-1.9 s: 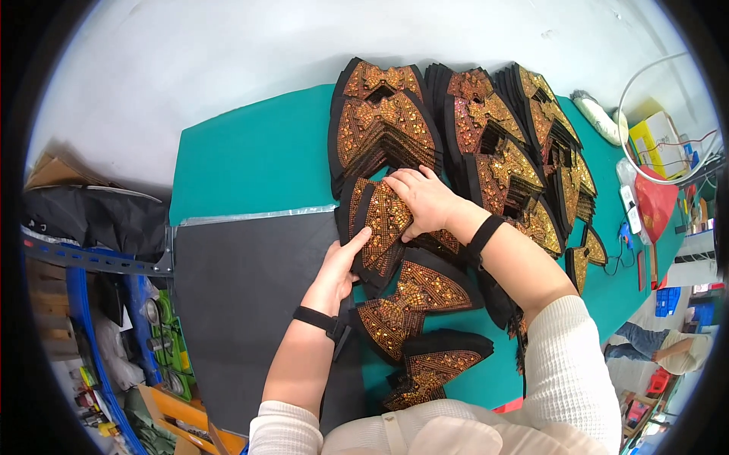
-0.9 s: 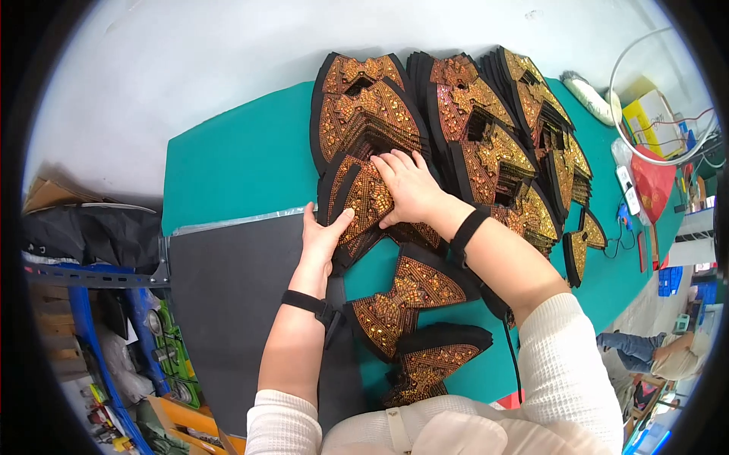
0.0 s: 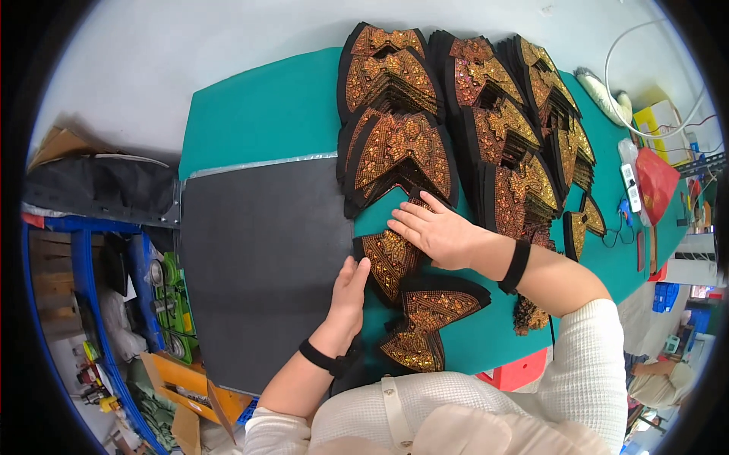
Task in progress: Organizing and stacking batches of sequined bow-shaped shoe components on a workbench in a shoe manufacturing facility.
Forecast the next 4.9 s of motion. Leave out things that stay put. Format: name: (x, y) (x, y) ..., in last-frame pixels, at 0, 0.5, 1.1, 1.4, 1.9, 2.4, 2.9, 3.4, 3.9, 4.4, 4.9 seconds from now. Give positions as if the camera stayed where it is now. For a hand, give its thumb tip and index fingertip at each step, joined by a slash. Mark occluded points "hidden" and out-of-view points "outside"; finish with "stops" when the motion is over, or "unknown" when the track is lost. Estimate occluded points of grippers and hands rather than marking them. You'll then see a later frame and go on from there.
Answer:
short stack of sequined bow pieces: (401, 239) (408, 241) (407, 221) (414, 205) stops
thick stack of sequined bow pieces: (421, 324) (421, 324) (421, 324) (421, 324) (421, 312) (429, 311) (435, 285) stops
stack of black sheets: (271, 267) (271, 267) (271, 267) (271, 267) (271, 267) (271, 267) (271, 267) (271, 267) (271, 267) (285, 274) (274, 287)
black backing sheet with clear film: (271, 267) (271, 267) (271, 267) (271, 267) (271, 267) (271, 267) (271, 267) (271, 267) (271, 267) (288, 270) (279, 280)
left hand: (365, 259)/(357, 253) (374, 241)/(388, 243) (359, 213)/(375, 216) (358, 240)/(354, 238) (411, 303)/(402, 295) (427, 311)/(414, 290) (447, 283)/(422, 255) (432, 288)/(415, 253) (236, 366)/(224, 359) (235, 377)/(234, 373) (216, 380)/(217, 381)
right hand: (431, 255)/(397, 220) (426, 245)/(397, 225) (424, 246)/(405, 194) (450, 267)/(452, 226) (443, 326)/(438, 325) (432, 323)/(427, 324) (417, 301)/(410, 296) (424, 305)/(416, 304) (396, 352)/(399, 343) (367, 357)/(374, 346) (371, 350)/(379, 337)

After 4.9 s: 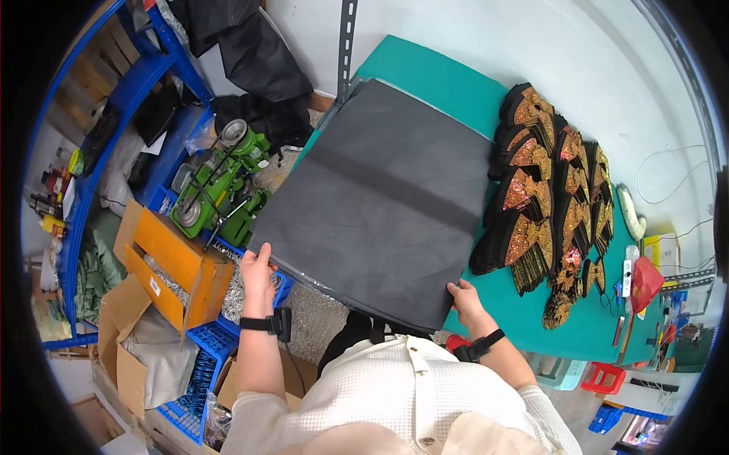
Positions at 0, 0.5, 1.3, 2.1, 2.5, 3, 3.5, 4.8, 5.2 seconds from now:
single sequined bow piece: hidden hidden hidden hidden hidden hidden hidden (392, 205) (404, 230)
left hand: (267, 244)/(267, 247) (255, 250)/(257, 252) (252, 241)/(251, 237) (301, 268)/(296, 258) (302, 255)/(300, 243) (291, 241)/(292, 235) (308, 248)/(310, 241) (260, 249)/(265, 249) (264, 251)/(267, 250)
right hand: (450, 283)/(452, 281) (437, 288)/(450, 282) (426, 297)/(447, 281) (382, 282)/(384, 265) (330, 263)/(331, 245) (324, 257)/(323, 240) (308, 237)/(307, 219) (444, 187)/(440, 187) (470, 226)/(467, 225)

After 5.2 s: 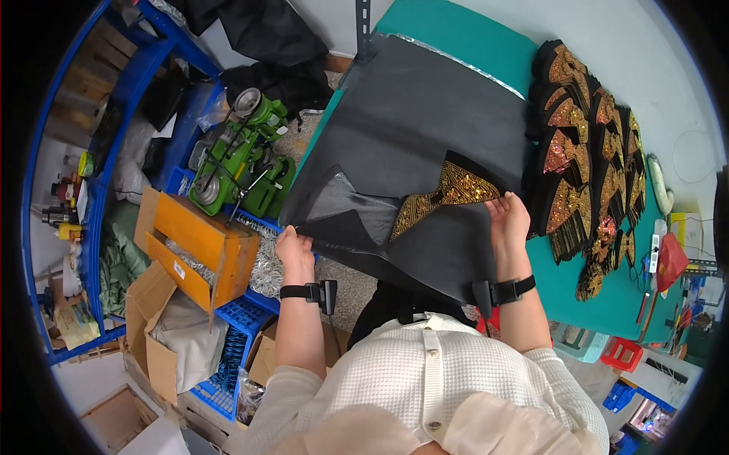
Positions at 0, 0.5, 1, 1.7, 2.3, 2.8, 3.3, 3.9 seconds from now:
single sequined bow piece: (440, 197) (532, 245) (518, 272) (521, 272) (534, 281) stops
left hand: (289, 226)/(292, 224) (269, 218)/(278, 218) (280, 223)/(285, 224) (298, 232)/(300, 232) (308, 243)/(307, 242) (311, 200)/(289, 190) (307, 195)/(295, 193) (299, 193)/(285, 185)
right hand: (508, 192)/(506, 191) (578, 248)/(577, 243) (542, 295)/(539, 291) (548, 300)/(543, 301) (462, 295)/(463, 289) (469, 286)/(470, 289) (474, 286)/(475, 285) (462, 287)/(462, 285)

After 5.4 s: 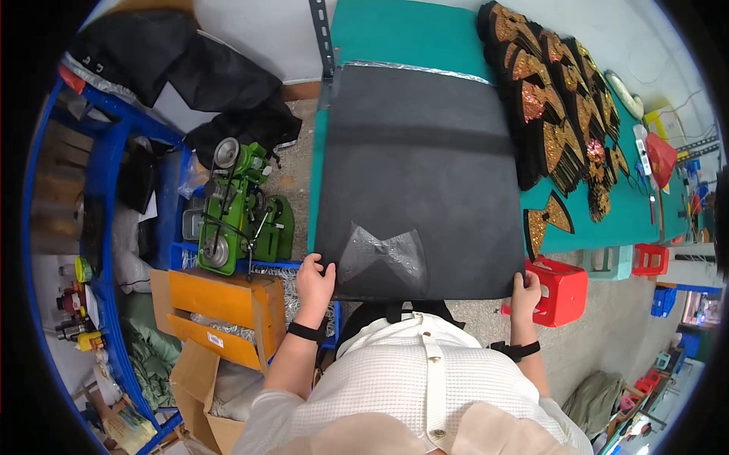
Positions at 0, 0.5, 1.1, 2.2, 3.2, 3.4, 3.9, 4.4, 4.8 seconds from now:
stack of black sheets: (418, 168) (431, 162) stops
black backing sheet with clear film: (418, 168) (432, 173) (427, 167) (412, 185) (419, 169) (434, 160) stops
left hand: (332, 269)/(319, 260) (364, 302)/(370, 309) (289, 264)/(271, 234) (283, 293)/(280, 280) (304, 279)/(300, 277) (303, 278)/(285, 283) (499, 175)/(482, 157) (243, 106)/(233, 106) (523, 122)/(499, 122)
right hand: (518, 275)/(523, 272) (559, 247)/(553, 242) (561, 254)/(557, 251) (473, 298)/(471, 295) (560, 163)/(534, 181) (562, 166)/(531, 180) (547, 155)/(523, 164) (623, 174)/(608, 179) (591, 148)/(577, 161)

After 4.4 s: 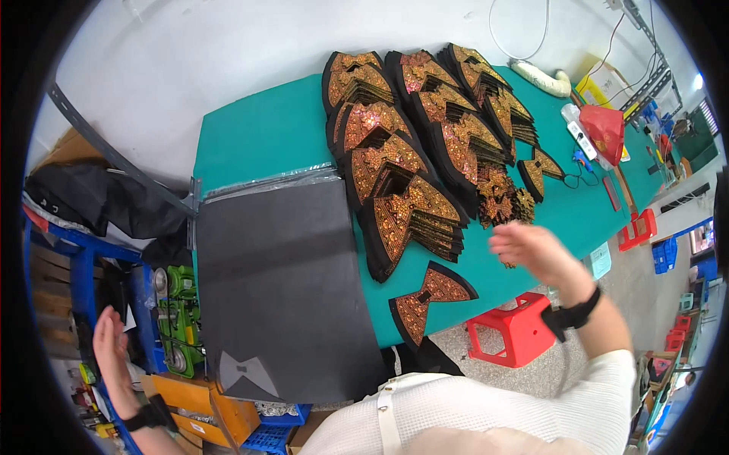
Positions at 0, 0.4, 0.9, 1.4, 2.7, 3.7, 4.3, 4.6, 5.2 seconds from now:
thick stack of sequined bow pieces: (408, 210) (408, 210) (409, 217) (411, 218) (453, 125) (372, 72) (359, 46) stops
left hand: (107, 315)/(111, 303) (331, 224)/(325, 222) (378, 227)/(372, 233) (383, 225)/(381, 238) (413, 136)/(412, 147) (346, 81)/(349, 87) (335, 53)/(338, 61) (337, 44)/(342, 49) (340, 47)/(340, 55)
right hand: (510, 223)/(494, 234) (475, 192)/(472, 207) (446, 201)/(438, 217) (445, 199)/(437, 218) (488, 124)/(466, 138) (398, 69)/(395, 82) (390, 42)/(386, 52) (385, 29)/(382, 40) (386, 40)/(386, 48)

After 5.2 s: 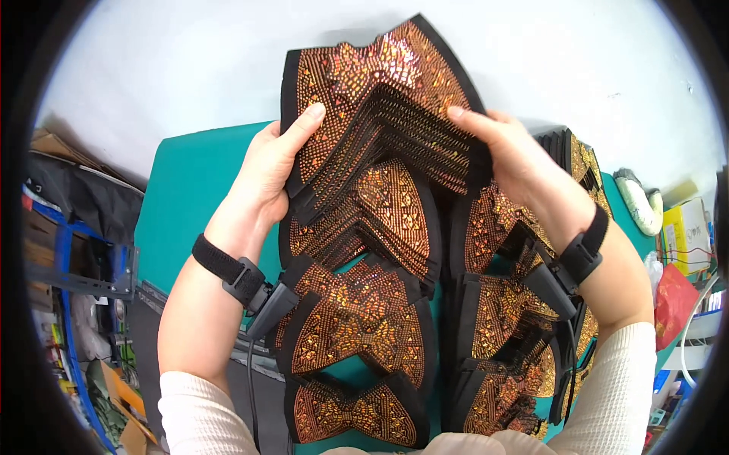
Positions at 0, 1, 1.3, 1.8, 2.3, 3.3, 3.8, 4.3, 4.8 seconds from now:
thick stack of sequined bow pieces: (380, 91) (401, 100) (386, 102) (383, 96) (374, 92) (362, 93) (369, 77) (357, 79) (346, 82)
left hand: (320, 104)/(329, 115) (347, 112)/(308, 128) (325, 120)/(303, 133) (341, 114)/(352, 115) (333, 106)/(334, 101) (302, 109)/(311, 114) (305, 82)/(287, 83) (328, 113)/(279, 86) (280, 114)/(300, 121)
right hand: (455, 108)/(448, 117) (466, 128)/(490, 102) (460, 121)/(488, 115) (450, 103)/(462, 112) (440, 91)/(453, 92) (430, 103)/(458, 95) (431, 96)/(432, 59) (367, 141)/(355, 105) (358, 94)/(379, 88)

